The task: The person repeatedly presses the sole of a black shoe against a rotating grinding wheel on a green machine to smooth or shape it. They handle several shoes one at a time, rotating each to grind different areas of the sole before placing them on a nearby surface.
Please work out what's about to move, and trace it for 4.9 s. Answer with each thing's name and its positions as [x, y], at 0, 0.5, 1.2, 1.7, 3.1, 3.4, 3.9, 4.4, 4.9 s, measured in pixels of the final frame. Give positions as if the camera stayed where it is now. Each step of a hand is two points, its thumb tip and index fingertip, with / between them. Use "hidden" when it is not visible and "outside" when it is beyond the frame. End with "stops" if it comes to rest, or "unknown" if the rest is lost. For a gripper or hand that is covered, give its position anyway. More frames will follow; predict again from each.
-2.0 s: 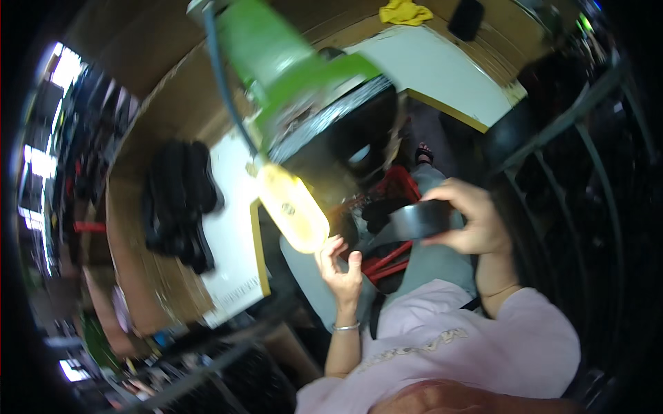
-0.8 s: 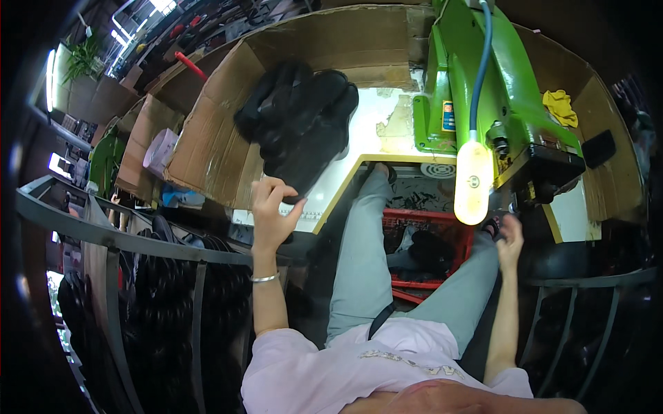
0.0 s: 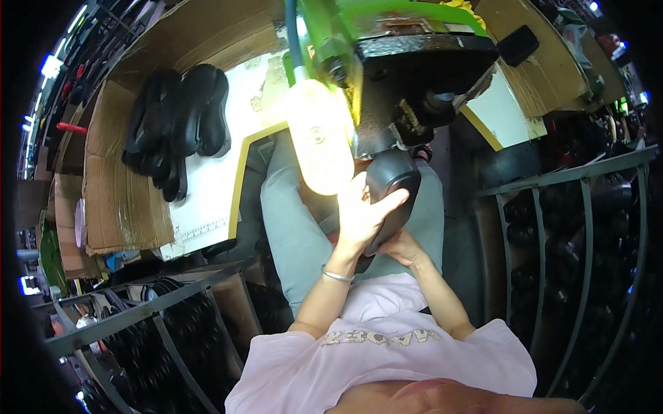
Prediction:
black shoe sole: [390, 197] [408, 196] [422, 169] [384, 180] [368, 186] [356, 197] [376, 178] [369, 184] [372, 184]
left hand: [400, 194]/[389, 174] [387, 201]/[374, 176] [378, 205]/[358, 177] [335, 208]/[314, 184] [309, 219]/[295, 197] [313, 242]/[302, 224] [369, 178]/[357, 172] [347, 200]/[335, 191] [353, 191]/[343, 185]
right hand: [378, 248]/[373, 226] [448, 215]/[447, 199] [478, 150]/[483, 132] [446, 160]/[454, 142] [427, 166]/[438, 149] [397, 181]/[410, 162] [422, 161]/[432, 150] [388, 183]/[403, 164] [391, 180]/[404, 156]

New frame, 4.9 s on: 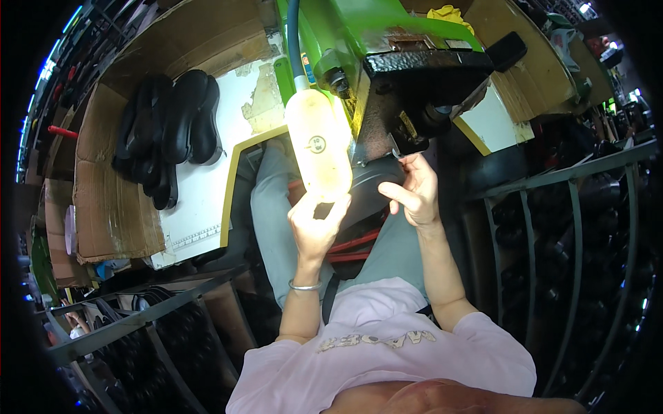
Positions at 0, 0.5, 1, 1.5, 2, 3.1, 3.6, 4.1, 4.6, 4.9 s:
black shoe sole: [363, 190] [379, 187] [413, 187] [383, 181] [431, 151] [380, 173] [405, 160] [410, 164] [386, 171] [412, 159]
left hand: [344, 198]/[333, 193] [376, 183]/[364, 180] [386, 193]/[374, 176] [329, 205]/[317, 192] [382, 175]/[367, 172] [334, 197]/[314, 198] [374, 184]/[345, 177] [372, 178]/[345, 153] [341, 192]/[315, 188] [367, 180]/[343, 165]
right hand: [382, 187]/[394, 162] [364, 231]/[367, 198] [458, 188]/[462, 171] [439, 164]/[448, 133] [480, 141]/[494, 112] [419, 174]/[439, 134] [442, 166]/[464, 127] [457, 157]/[475, 122] [431, 170]/[449, 129] [454, 158]/[472, 120]

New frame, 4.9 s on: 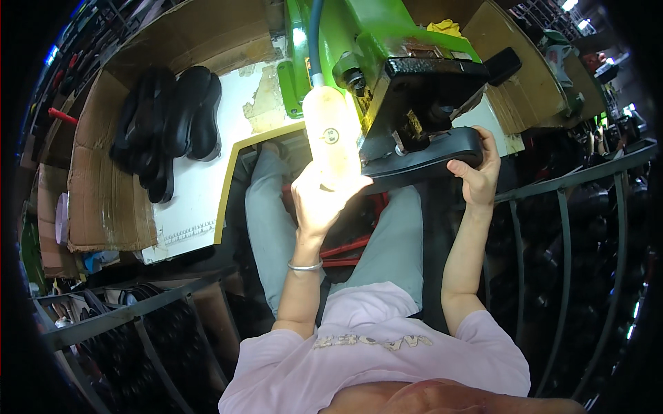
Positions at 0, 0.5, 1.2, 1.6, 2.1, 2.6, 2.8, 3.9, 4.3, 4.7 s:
black shoe sole: [409, 162] [391, 169] [352, 187] [349, 191] [342, 201] [475, 117] [424, 65] hidden hidden hidden
black shoe sole: [184, 109] [184, 109] [184, 109] [184, 109] [184, 109] [184, 109] [187, 109] [354, 217] [381, 207] [413, 179]
left hand: [365, 181]/[342, 165] [369, 189]/[346, 172] [324, 201]/[295, 196] [323, 209]/[297, 202] [326, 224]/[307, 222] [253, 180]/[235, 171] [216, 151]/[201, 140] [352, 232]/[334, 203] [382, 194]/[374, 182] [381, 205]/[370, 190]
right hand: [449, 163]/[467, 128] [418, 177]/[441, 141] [372, 194]/[392, 163] [370, 197]/[390, 163] [347, 206]/[379, 163] [488, 156]/[501, 145] [448, 98]/[445, 86] [385, 231]/[384, 216] [382, 251]/[378, 228] [464, 165]/[468, 152]

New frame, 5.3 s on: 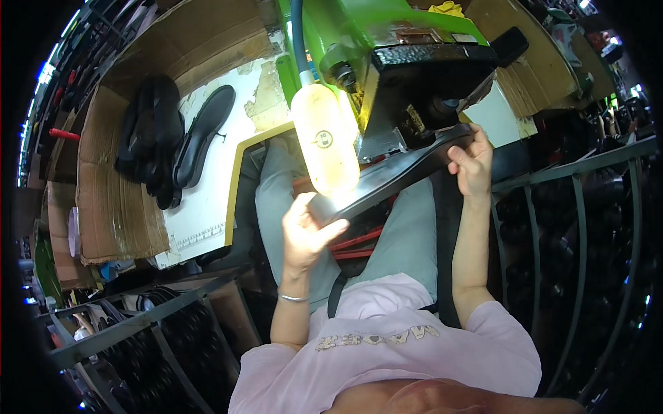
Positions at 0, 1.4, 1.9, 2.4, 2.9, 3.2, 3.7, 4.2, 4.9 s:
black shoe sole: [392, 174] [373, 182] [329, 211] [361, 182] [352, 195] [379, 181] [392, 180] [413, 181] [379, 178]
left hand: [346, 223]/[329, 195] [330, 213]/[307, 199] [263, 234]/[259, 223] [374, 178]/[347, 177] [339, 202]/[328, 194] [372, 185]/[361, 182] [393, 180]/[385, 169] [375, 187]/[364, 174] [324, 204]/[316, 185]
right hand: [449, 146]/[458, 124] [432, 145]/[438, 135] [379, 174]/[388, 154] [403, 169]/[410, 154] [356, 192]/[366, 174] [384, 192]/[387, 167] [384, 209]/[396, 176] [458, 192]/[462, 177] [435, 178]/[446, 143]

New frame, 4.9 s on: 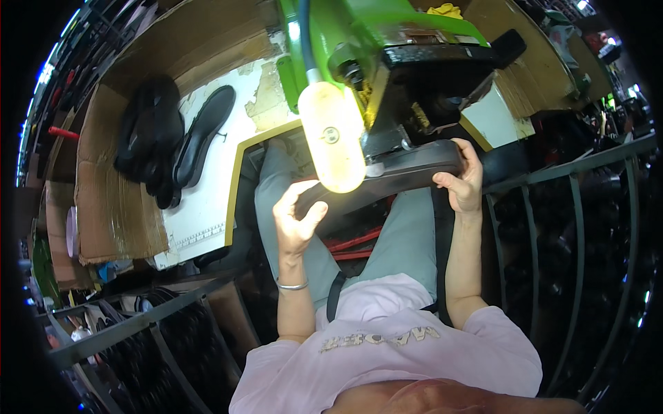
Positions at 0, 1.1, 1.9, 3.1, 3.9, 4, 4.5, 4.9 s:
black shoe sole: [381, 176] [427, 163] [404, 172] [392, 172] [376, 185] [383, 179] [392, 169] [364, 186]
left hand: [326, 202]/[318, 183] [383, 175]/[371, 177] [366, 188]/[349, 184] [364, 185]/[347, 176] [326, 185]/[325, 179] [340, 190]/[331, 179] [358, 185]/[344, 171] [329, 204]/[324, 189]
right hand: [435, 177]/[446, 143] [478, 162]/[480, 138] [451, 174]/[462, 139] [425, 165]/[433, 126] [402, 197]/[416, 158] [412, 187]/[423, 149] [431, 158]/[436, 124] [397, 190]/[408, 153]

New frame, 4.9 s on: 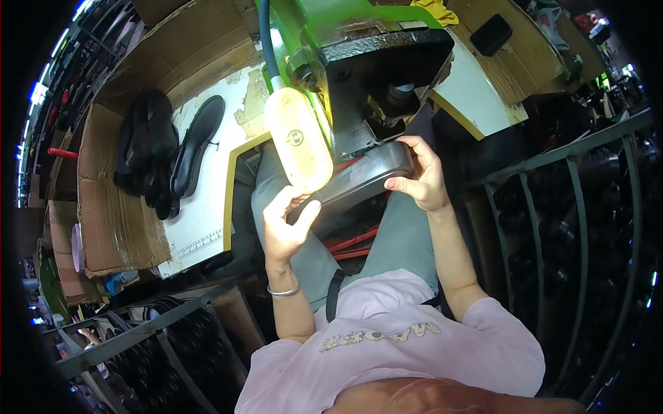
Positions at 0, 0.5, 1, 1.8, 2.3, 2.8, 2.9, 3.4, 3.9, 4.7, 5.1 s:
black shoe sole: [350, 183] [375, 180] [358, 190] [342, 189] [412, 56] [356, 29] hidden hidden hidden hidden hidden
black shoe sole: [197, 145] [197, 145] [197, 145] [197, 145] [184, 172] [221, 196] [236, 220] [366, 215] [393, 188] [392, 162] [361, 175]
left hand: [319, 204]/[312, 189] [340, 192]/[338, 187] [345, 201]/[332, 183] [335, 213]/[319, 203] [199, 188]/[181, 182] [244, 250]/[235, 247] [273, 266]/[253, 271] [381, 216]/[372, 199] [381, 199]/[362, 181] [358, 209]/[339, 178] [322, 206]/[302, 187]
right hand: [384, 185]/[393, 148] [397, 191]/[406, 149] [382, 198]/[388, 162] [340, 203]/[365, 163] [427, 107]/[445, 102] [392, 137]/[394, 106] [381, 182]/[383, 147] [373, 248]/[369, 232] [441, 199]/[439, 186] [454, 126]/[460, 113] [427, 128]/[431, 118]

